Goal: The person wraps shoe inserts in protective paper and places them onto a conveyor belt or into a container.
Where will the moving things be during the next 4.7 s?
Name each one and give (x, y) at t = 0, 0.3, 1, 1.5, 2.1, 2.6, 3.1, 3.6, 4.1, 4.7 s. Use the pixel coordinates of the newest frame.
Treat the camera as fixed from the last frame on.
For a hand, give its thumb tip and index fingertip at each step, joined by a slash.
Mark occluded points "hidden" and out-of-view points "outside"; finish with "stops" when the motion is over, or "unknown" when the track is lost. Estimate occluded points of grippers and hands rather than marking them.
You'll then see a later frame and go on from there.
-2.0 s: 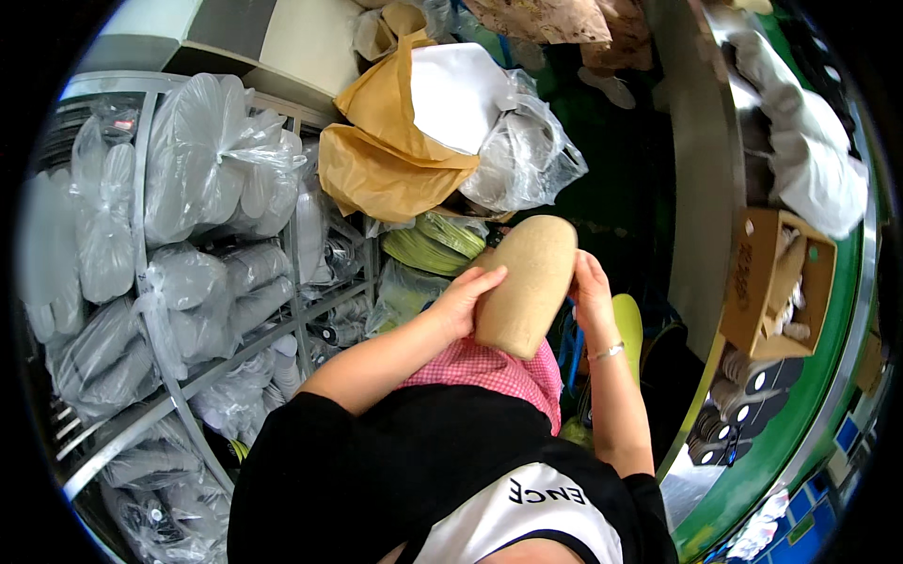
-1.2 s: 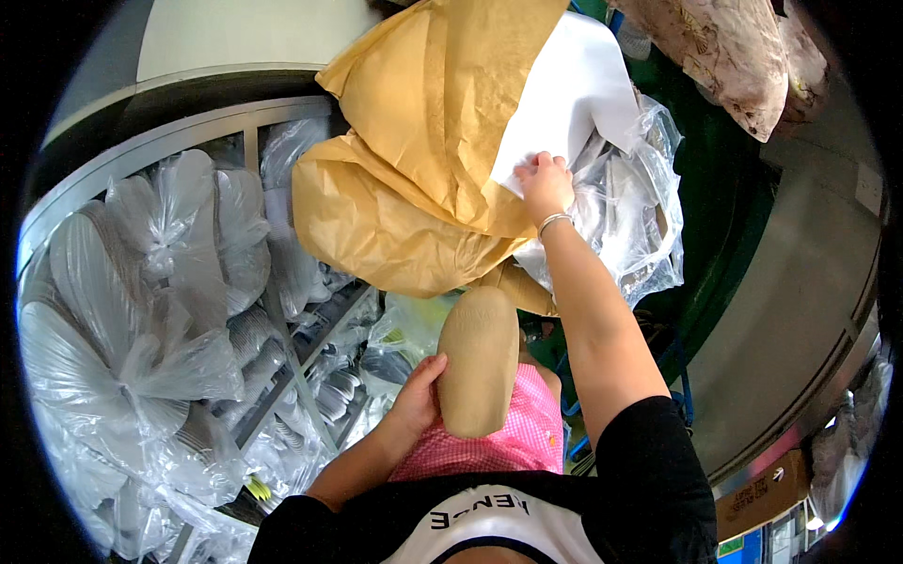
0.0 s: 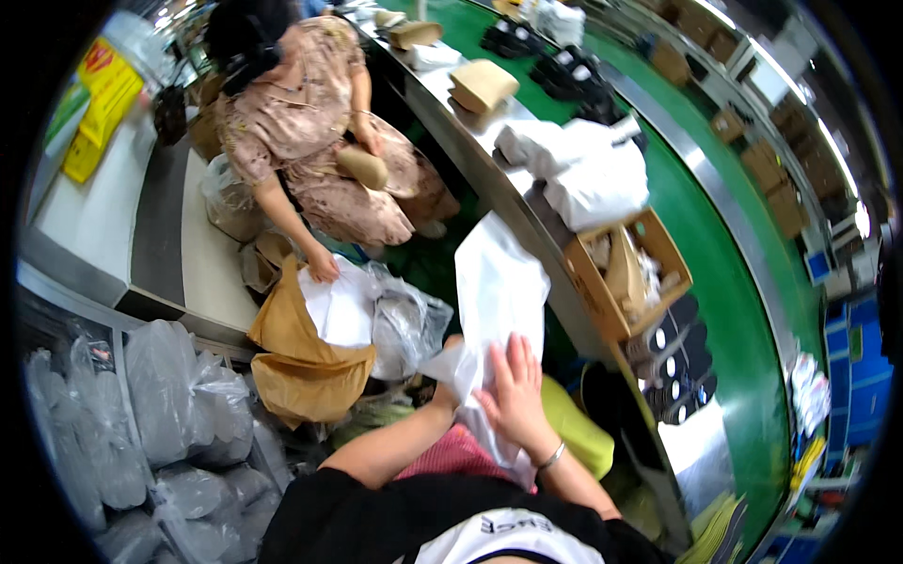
tan cardboard shoe insert: hidden (605, 368) (683, 461) (697, 471) (667, 527) (676, 522) (699, 498) (676, 507) (680, 446) (689, 475)
white wrapping paper sheet: (497, 324) (628, 431) (660, 510) (650, 516) outside (679, 541) (696, 533) (682, 534) (677, 492) (692, 499)
left hand: (484, 357)/(481, 347) (596, 392)/(587, 383) (647, 464)/(648, 453) (678, 458)/(676, 452) (684, 491)/(710, 467) (721, 436)/(722, 428) (678, 487)/(672, 493) (676, 474)/(674, 487) (667, 418)/(677, 425) (679, 447)/(673, 448)
right hand: (479, 392)/(500, 347) (585, 438)/(625, 405) (662, 509)/(684, 497) (674, 530)/(678, 491) (647, 531)/(693, 532) (670, 530)/(697, 535) (668, 535)/(691, 524) (679, 538)/(681, 513) (644, 522)/(638, 509) (684, 523)/(682, 503)

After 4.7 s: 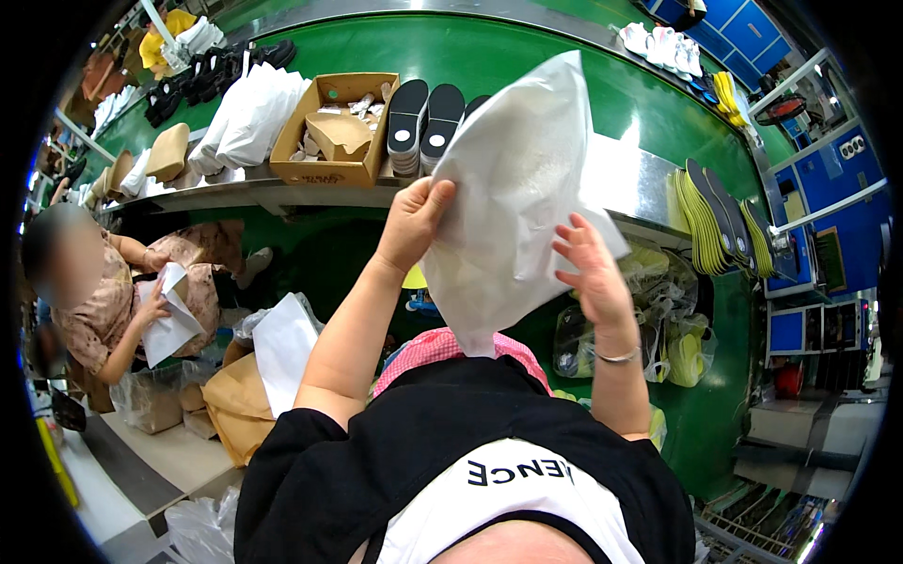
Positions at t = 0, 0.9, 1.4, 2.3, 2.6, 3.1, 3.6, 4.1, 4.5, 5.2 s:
tan cardboard shoe insert: (511, 190) (556, 213) (560, 221) (648, 204) (669, 217) (632, 243) (618, 248) (560, 207) (560, 193) (454, 167)
white wrapping paper sheet: (511, 204) (547, 237) (547, 244) (621, 206) (636, 223) (626, 242) (618, 248) (560, 207) (560, 193) (454, 167)
left hand: (447, 183)/(462, 189) (489, 222)/(514, 231) (497, 227)/(507, 218) (503, 240)/(534, 254) (511, 258)/(518, 258) (511, 218)/(551, 236) (511, 251)/(549, 256) (511, 252)/(535, 245) (485, 227)/(512, 216) (369, 216)/(402, 198)
right hand: (583, 231)/(572, 217) (580, 270)/(552, 221) (585, 266)/(548, 222) (671, 230)/(662, 199) (688, 249)/(681, 213) (574, 327)/(594, 265) (619, 293)/(596, 266) (613, 262)/(552, 234) (559, 269)/(561, 220) (477, 222)/(451, 199)

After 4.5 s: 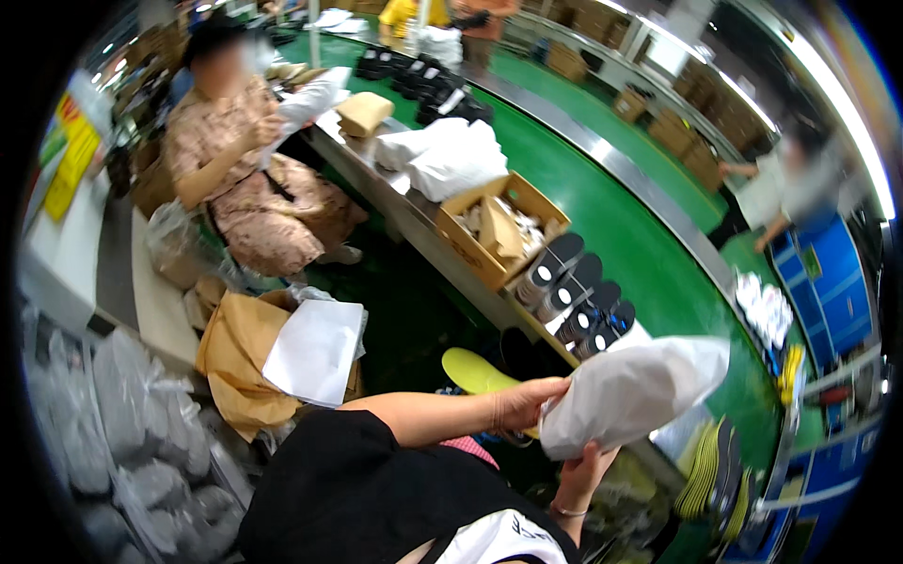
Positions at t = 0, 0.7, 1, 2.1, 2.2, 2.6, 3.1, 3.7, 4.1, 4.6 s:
tan cardboard shoe insert: (631, 395) (581, 332) (580, 361) (611, 435) (616, 432) (591, 467) (574, 475) (595, 448) (598, 389) (550, 297)
white wrapping paper sheet: (631, 395) (581, 332) (580, 361) (616, 439) (621, 436) (595, 471) (578, 478) (599, 450) (598, 389) (550, 297)
left hand: (569, 385)/(587, 390) (508, 322)/(532, 326) (516, 324)/(525, 331) (600, 380)/(590, 388) (602, 386)/(590, 395) (591, 409)/(585, 422) (543, 427)/(545, 439) (584, 383)/(598, 411) (542, 349)/(572, 369) (508, 346)/(510, 281)
right hand: (596, 445)/(616, 414) (566, 379)/(557, 350) (659, 359)/(664, 334) (677, 504)/(671, 507) (665, 501)/(678, 499) (659, 482)/(633, 491) (658, 473)/(637, 490) (666, 449)/(649, 466) (622, 418)/(613, 398) (580, 324)/(570, 309)

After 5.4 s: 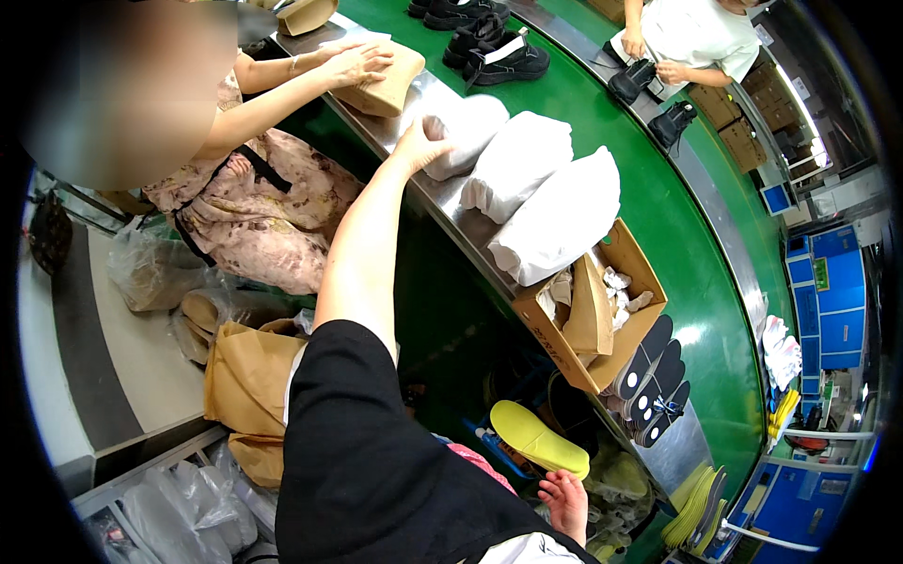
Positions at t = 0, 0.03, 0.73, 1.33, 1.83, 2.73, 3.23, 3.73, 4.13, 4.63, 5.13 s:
tan cardboard shoe insert: (590, 307) (590, 307) (589, 311) (570, 368) (490, 470) (466, 441) (485, 454) (558, 476) (579, 509) (558, 491) (587, 486)
white wrapping paper sheet: (340, 386) (340, 386) (340, 386) (340, 386) (340, 386) (347, 392) (448, 506) (598, 504) (626, 538) (612, 563) (613, 558)
left hand: (455, 147)/(429, 112) (457, 157)/(434, 118) (395, 310)/(389, 299) (453, 411)/(461, 403) (435, 463)/(436, 462) (373, 411)/(370, 414) (473, 503)/(481, 491) (546, 528)/(561, 519) (551, 524)/(576, 510) (558, 509)/(557, 499) (585, 507)/(586, 500)
right hand: (566, 478)/(560, 472) (564, 478)/(559, 472) (599, 338)/(613, 329) (595, 424)/(584, 416) (524, 494)/(509, 486) (487, 473)/(473, 460) (528, 496)/(504, 476) (585, 525)/(567, 505) (604, 557)/(592, 543) (653, 555)/(671, 526) outside/(604, 552)

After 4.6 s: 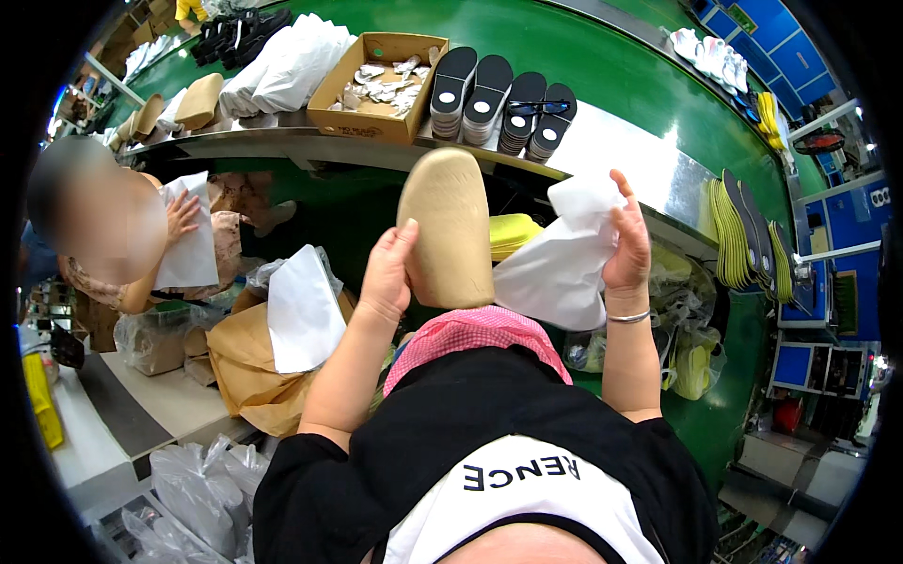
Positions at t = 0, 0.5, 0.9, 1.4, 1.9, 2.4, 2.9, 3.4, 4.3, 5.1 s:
tan cardboard shoe insert: (446, 228) (483, 208) (505, 235) (511, 233) (509, 217) (504, 196) (549, 201) (558, 248) (611, 330) (611, 270)
white wrapping paper sheet: (564, 261) (553, 249) (607, 240) (497, 269) (485, 253) (498, 252) (506, 243) (525, 264) (594, 329) (590, 277)
blue and black glasses: (538, 107) (538, 107) (538, 107) (538, 107) (538, 107) (538, 107) (538, 107) (538, 107) (554, 113) (468, 58)
left hand: (410, 220)/(424, 223) (466, 213)/(478, 215) (484, 226)/(492, 226) (490, 240)/(515, 240) (489, 222)/(509, 223) (485, 198)/(496, 201) (465, 172)/(498, 180) (496, 164)/(493, 165) (539, 113)/(537, 114) (475, 55)/(458, 50)
right hand: (613, 212)/(613, 171) (512, 323)/(515, 238) (599, 235)/(599, 209) (525, 292)/(525, 240) (535, 248)/(542, 223) (545, 238)/(556, 197) (551, 245)/(589, 176) (575, 248)/(601, 204) (633, 341)/(658, 340) (638, 284)/(663, 277)

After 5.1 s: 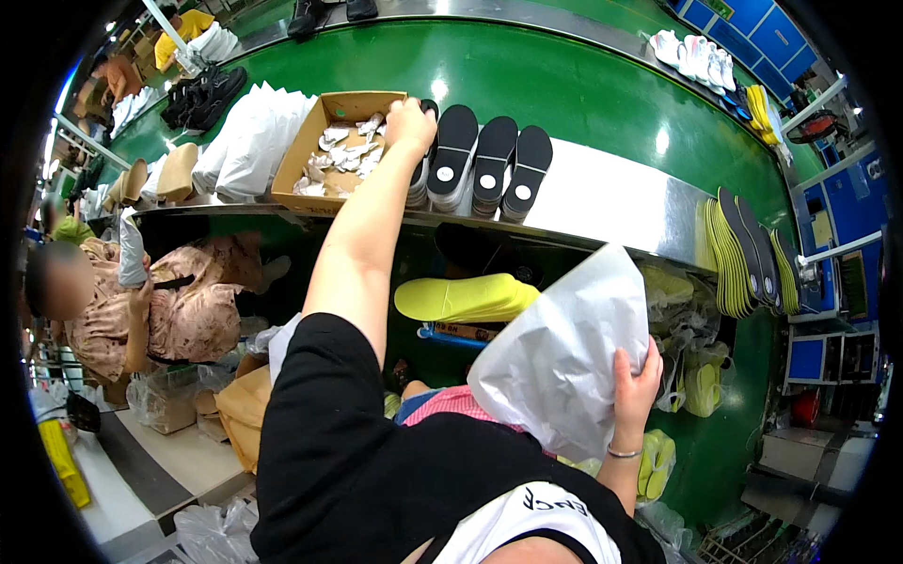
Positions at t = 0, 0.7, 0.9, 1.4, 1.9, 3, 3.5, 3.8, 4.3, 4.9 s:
tan cardboard shoe insert: (593, 338) (540, 297) (545, 310) (534, 339) (673, 317) (695, 303) (596, 311) (575, 300) (525, 311) (506, 331)
white wrapping paper sheet: (567, 352) (530, 325) (536, 331) (530, 349) (654, 327) (672, 295) (581, 318) (575, 300) (525, 311) (506, 331)
blue and black glasses: (426, 113) (421, 133) stops
left hand: (433, 110)/(415, 105) (478, 277)/(502, 264) (471, 277)/(512, 284) (486, 294)/(523, 302) (537, 394)/(527, 281) (484, 322)/(496, 308) (493, 286)/(539, 299) (471, 292)/(514, 293) (437, 303)/(483, 295) (421, 312)/(465, 312)
right hand: (620, 353)/(649, 338) (557, 315)/(564, 291) (577, 335)/(577, 312) (556, 424)/(528, 355) (653, 378)/(653, 336) (680, 354)/(691, 308) (544, 421)/(565, 344) (593, 362)/(573, 285) (589, 309)/(625, 265) (665, 280)/(656, 273)

